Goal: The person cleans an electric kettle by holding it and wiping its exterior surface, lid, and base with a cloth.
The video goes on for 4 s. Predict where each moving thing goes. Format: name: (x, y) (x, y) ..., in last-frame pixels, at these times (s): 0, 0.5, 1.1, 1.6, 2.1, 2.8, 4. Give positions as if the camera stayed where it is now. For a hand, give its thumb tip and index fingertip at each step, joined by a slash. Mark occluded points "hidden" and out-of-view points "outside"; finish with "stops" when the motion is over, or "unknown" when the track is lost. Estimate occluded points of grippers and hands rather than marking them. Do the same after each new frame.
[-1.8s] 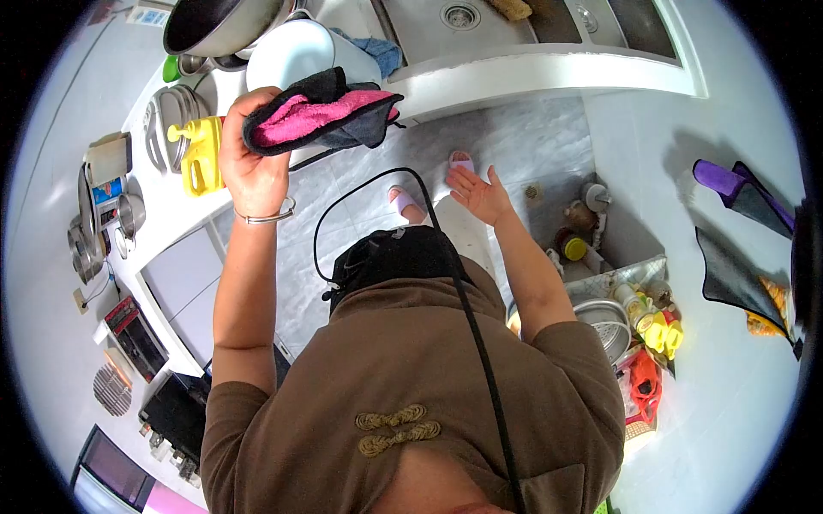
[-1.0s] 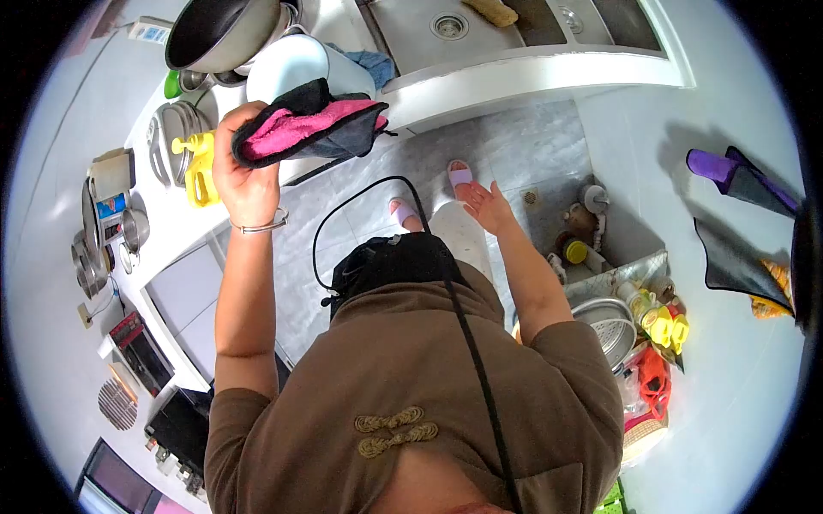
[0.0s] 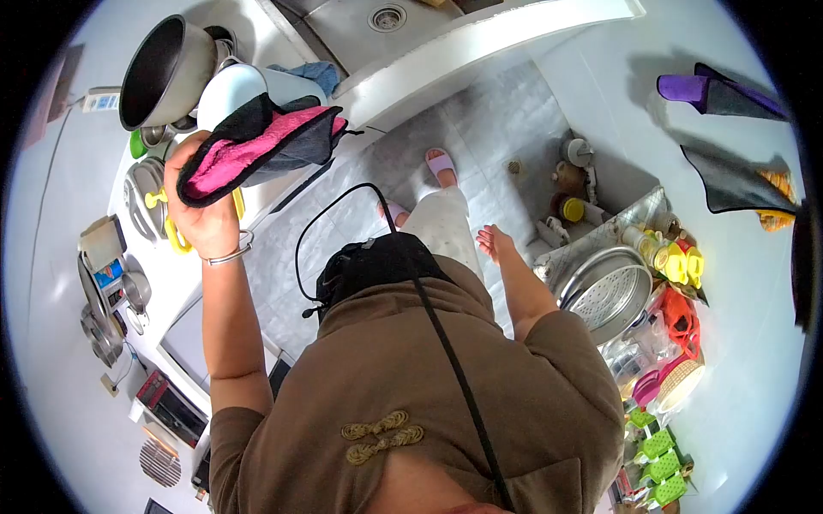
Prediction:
pink and black cloth: (261, 148) (255, 151) (230, 163) (253, 211) (239, 140) (262, 20) (230, 55)
left hand: (231, 157)/(203, 142) (225, 156)/(199, 144) (221, 168)/(201, 146) (229, 305)/(169, 311) (247, 338)/(224, 330) (307, 341)/(296, 338) (220, 246)/(215, 236)
right hand: (492, 223)/(482, 227) (488, 228)/(482, 229) (421, 128)/(424, 98) (260, 115)/(245, 101) (187, 107)/(210, 93) outside (212, 24)/(198, 18)

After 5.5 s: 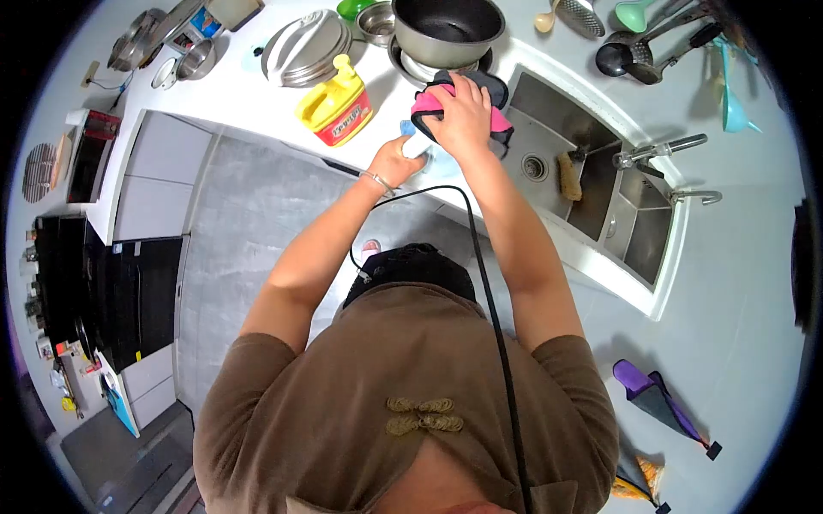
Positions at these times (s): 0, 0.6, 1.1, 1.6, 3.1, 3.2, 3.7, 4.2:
light blue electric kettle: (440, 148) (441, 143) (435, 149) (435, 157) (428, 160) (422, 166) (432, 155) (443, 148)
right hand: (428, 116)/(431, 90) (448, 115)/(451, 90) (456, 152)/(442, 124) (424, 126)/(415, 95) (432, 133)/(421, 107) (438, 149)/(424, 125) (443, 134)/(435, 106) (462, 135)/(452, 109)

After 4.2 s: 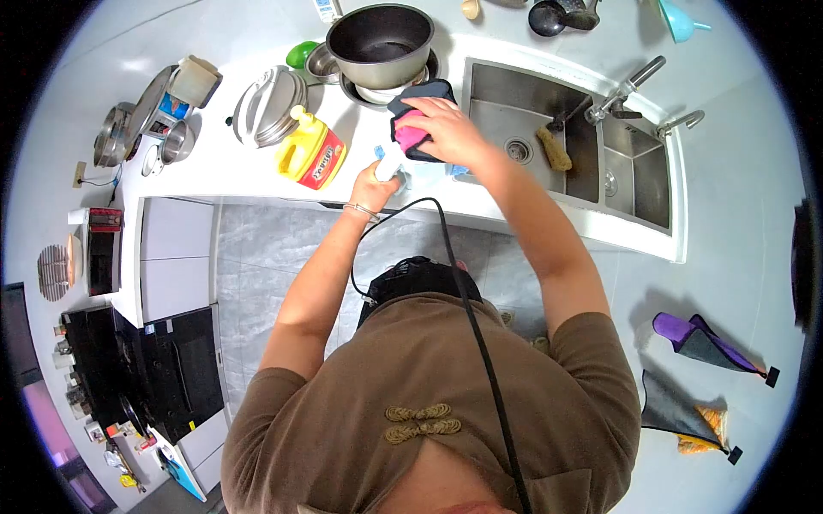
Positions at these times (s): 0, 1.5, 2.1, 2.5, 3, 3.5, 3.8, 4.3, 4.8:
pink and black cloth: (420, 118) (404, 127) (411, 117) (413, 131) (407, 127) (410, 115) (408, 127) (408, 119) (408, 119)
right hand: (420, 144)/(401, 123) (388, 143)/(373, 123) (409, 129)/(396, 108) (415, 161)/(389, 144) (397, 152)/(375, 132) (405, 128)/(391, 107) (407, 156)/(384, 136) (402, 135)/(389, 112) (402, 135)/(388, 112)

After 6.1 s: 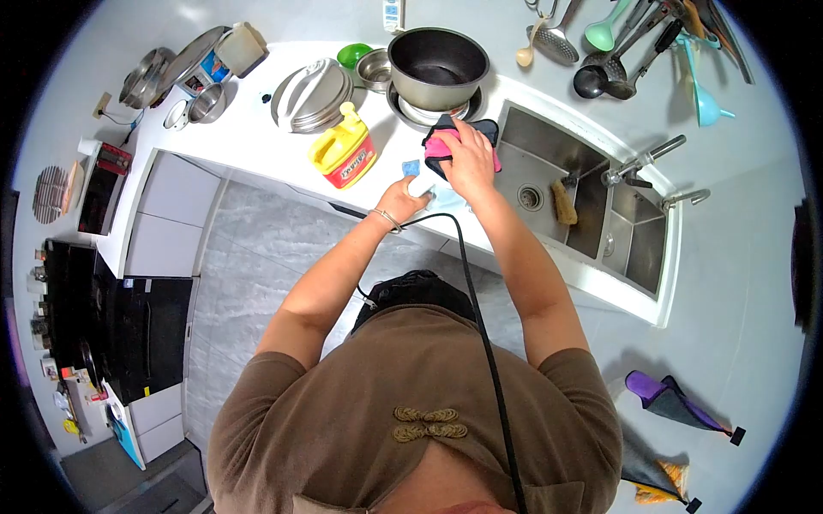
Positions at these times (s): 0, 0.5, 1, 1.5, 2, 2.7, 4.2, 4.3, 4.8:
left hand: (432, 197)/(425, 186) (429, 201)/(417, 182) (433, 257)/(445, 238) (439, 254)/(449, 235) (379, 210)/(384, 219) (358, 210)/(371, 218) (216, 192)/(240, 218) (228, 190)/(249, 215) (426, 207)/(417, 183)

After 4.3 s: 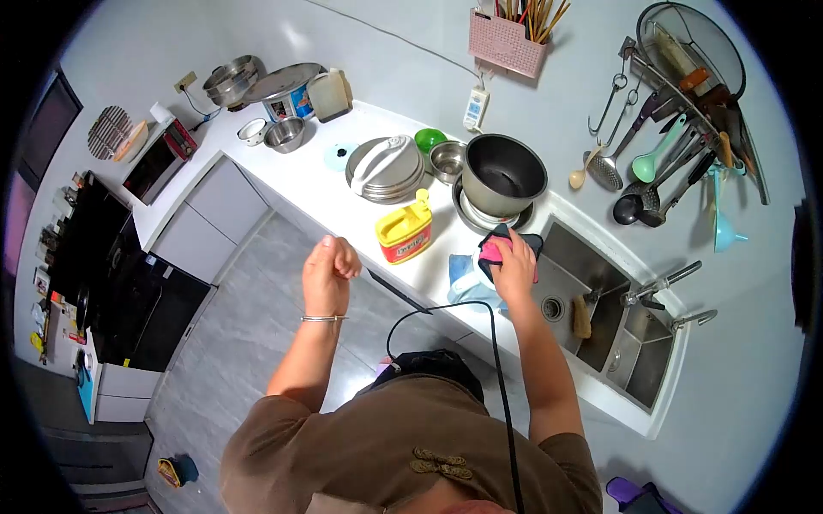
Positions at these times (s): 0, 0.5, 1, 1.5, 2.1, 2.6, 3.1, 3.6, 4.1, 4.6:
pink and black cloth: (505, 252) (504, 253) (513, 260) (504, 260) (504, 261) (508, 258) (530, 251) (528, 273) (521, 290) (516, 297)
light blue electric kettle: (481, 284) (484, 284) (485, 285) (474, 282) (475, 286) (475, 286) (490, 271) stops
left hand: (323, 237)/(333, 266) (470, 301)/(466, 278) (476, 294)/(470, 260) (470, 292)/(471, 267) (470, 297)/(477, 276) (471, 290)/(467, 259) (471, 294)/(468, 262) (469, 292)/(466, 261) stops
right hand: (496, 263)/(496, 240) (495, 262)/(495, 240) (507, 283)/(501, 261) (490, 281)/(485, 258) (483, 287)/(476, 262) (492, 274)/(492, 249) (539, 251)/(534, 247) (528, 276)/(531, 268) (522, 286)/(526, 279) (510, 300)/(527, 287)

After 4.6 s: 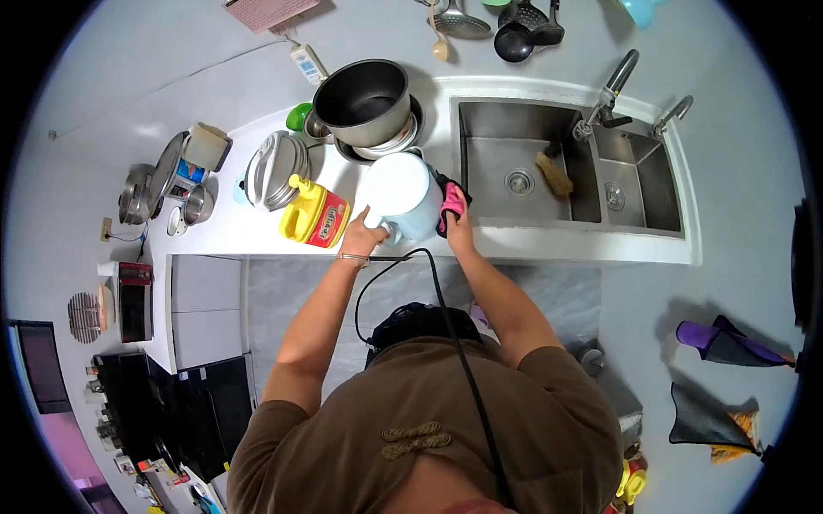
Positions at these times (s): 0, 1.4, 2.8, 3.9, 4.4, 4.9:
pink and black cloth: (451, 203) (426, 196) (397, 193) (423, 186) (404, 186) (432, 192)
light blue electric kettle: (404, 195) (384, 177) (371, 176) (379, 196) (377, 200) (388, 203)
left hand: (385, 233)/(368, 209) (368, 198)/(367, 201) (368, 203)/(367, 208) (357, 221)/(355, 228) (365, 231)/(363, 234) (367, 242)/(367, 239)
right hand: (447, 210)/(456, 187) (424, 212)/(406, 205) (411, 211)/(381, 202) (437, 192)/(437, 173) (385, 186)/(392, 147) (417, 184)/(416, 170)

